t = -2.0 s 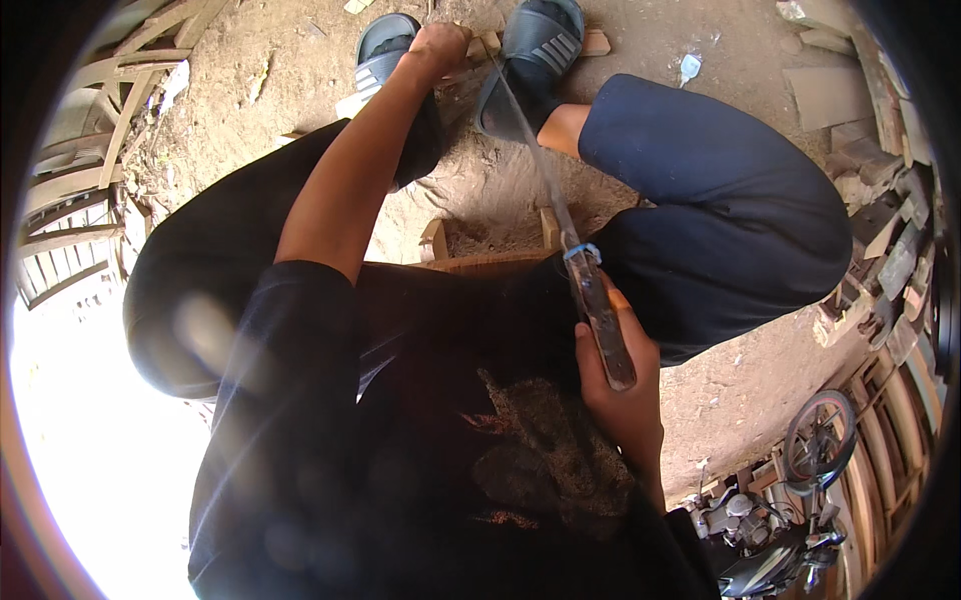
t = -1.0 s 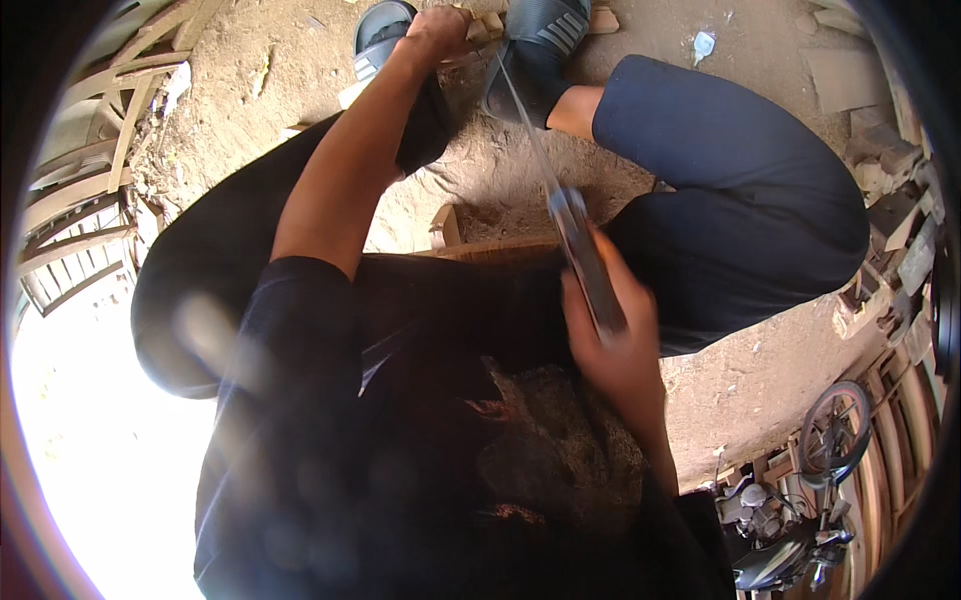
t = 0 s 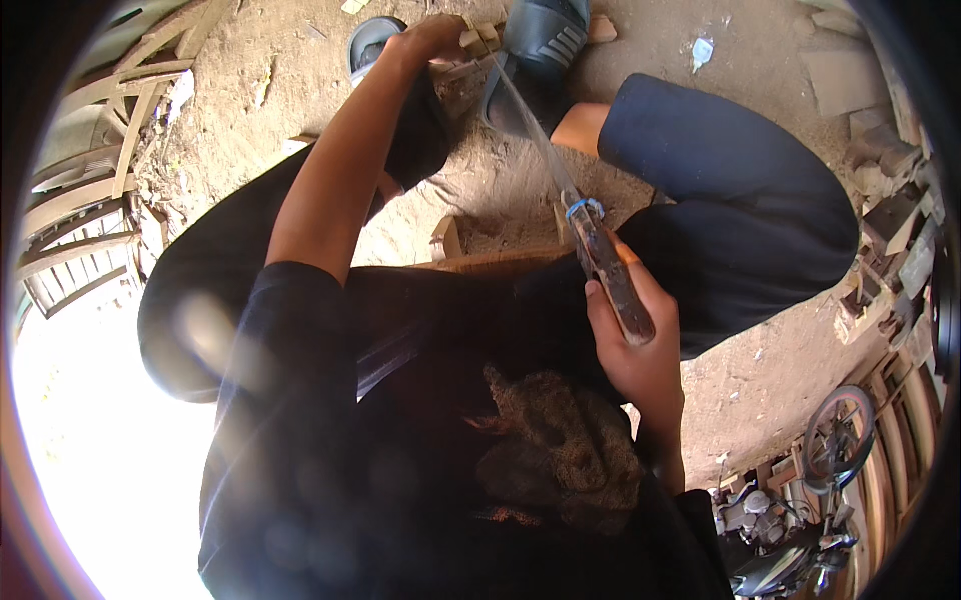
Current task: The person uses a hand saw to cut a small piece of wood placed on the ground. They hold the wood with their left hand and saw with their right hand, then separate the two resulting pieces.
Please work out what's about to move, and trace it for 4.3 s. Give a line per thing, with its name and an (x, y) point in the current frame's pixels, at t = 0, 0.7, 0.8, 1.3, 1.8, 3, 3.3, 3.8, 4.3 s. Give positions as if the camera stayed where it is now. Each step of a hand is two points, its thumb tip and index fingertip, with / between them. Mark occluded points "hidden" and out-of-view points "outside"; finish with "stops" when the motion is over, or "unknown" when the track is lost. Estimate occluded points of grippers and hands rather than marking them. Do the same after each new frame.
hand saw: (562, 177) (561, 177) (559, 204) (555, 172) (581, 206) (585, 225) (598, 198) outside outside
notched wooden block: (471, 39) (471, 35) (468, 38) (471, 31) (469, 38) (470, 42) (464, 38) outside outside
left hand: (460, 58)/(458, 37) (477, 46)/(448, 38) (467, 49)/(440, 37) (470, 49)/(446, 36) (466, 61)/(456, 34) (466, 59)/(457, 33) (469, 57)/(449, 34) outside (494, 13)/outside
right hand: (595, 283)/(605, 228) (583, 282)/(601, 216) (580, 300)/(598, 235) (570, 273)/(584, 218) (603, 313)/(622, 247) (610, 338)/(628, 274) (639, 309)/(651, 253) (671, 38)/(699, 14) (621, 79)/(634, 51)

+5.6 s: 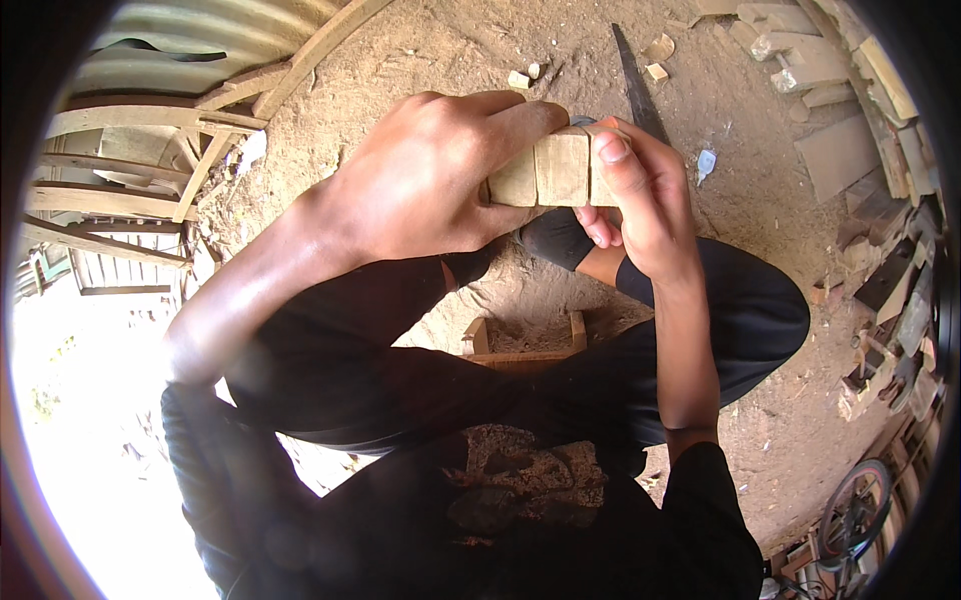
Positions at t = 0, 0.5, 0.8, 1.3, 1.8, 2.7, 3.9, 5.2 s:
notched wooden block: (538, 171) (538, 172) (529, 189) (538, 207) (535, 165) (517, 169) (516, 179) (512, 119)
small wooden offcut: (607, 168) (604, 151) (603, 184) (615, 204) (602, 175) (575, 187) (656, 167) hidden
left hand: (504, 203)/(561, 123) (529, 210)/(554, 125) (535, 241)/(543, 183) (530, 261)/(571, 194) (504, 169)/(544, 109) (504, 188)/(540, 120) (514, 199)/(538, 124) (508, 159)/(508, 90)
right hand: (587, 141)/(578, 177) (569, 160)/(579, 148) (551, 222)/(583, 143) (594, 248)/(598, 155) (634, 150)/(578, 125) (533, 217)/(576, 139) (709, 120)/(592, 142) (691, 164)/(688, 175)

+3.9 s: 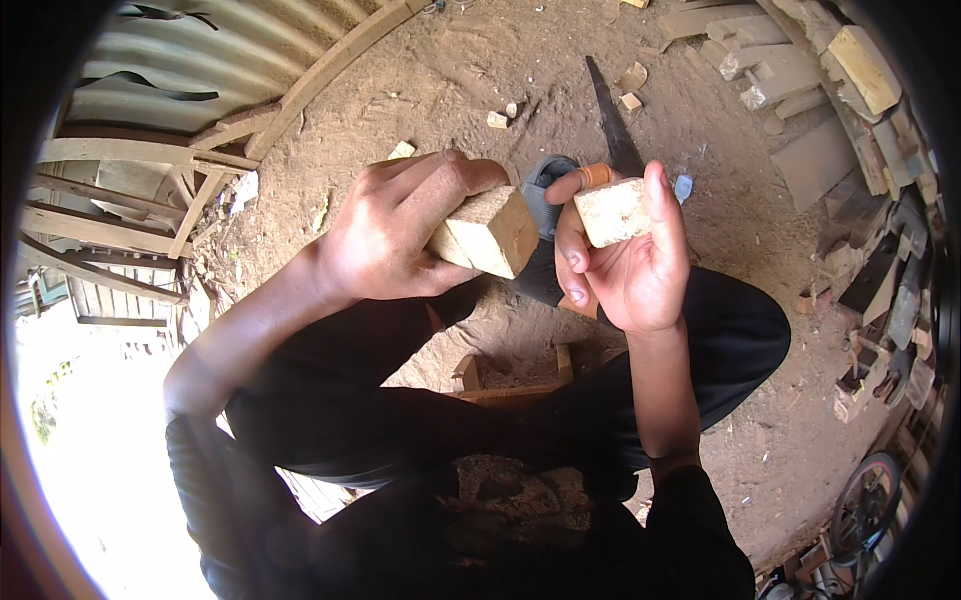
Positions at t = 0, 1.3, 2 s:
notched wooden block: (483, 232) (480, 172) (487, 172)
left hand: (484, 250)/(500, 181) (478, 210)/(475, 144) (491, 204)/(495, 136)
right hand: (663, 159)/(550, 193) (668, 190)/(666, 201) (693, 169)/(687, 174)

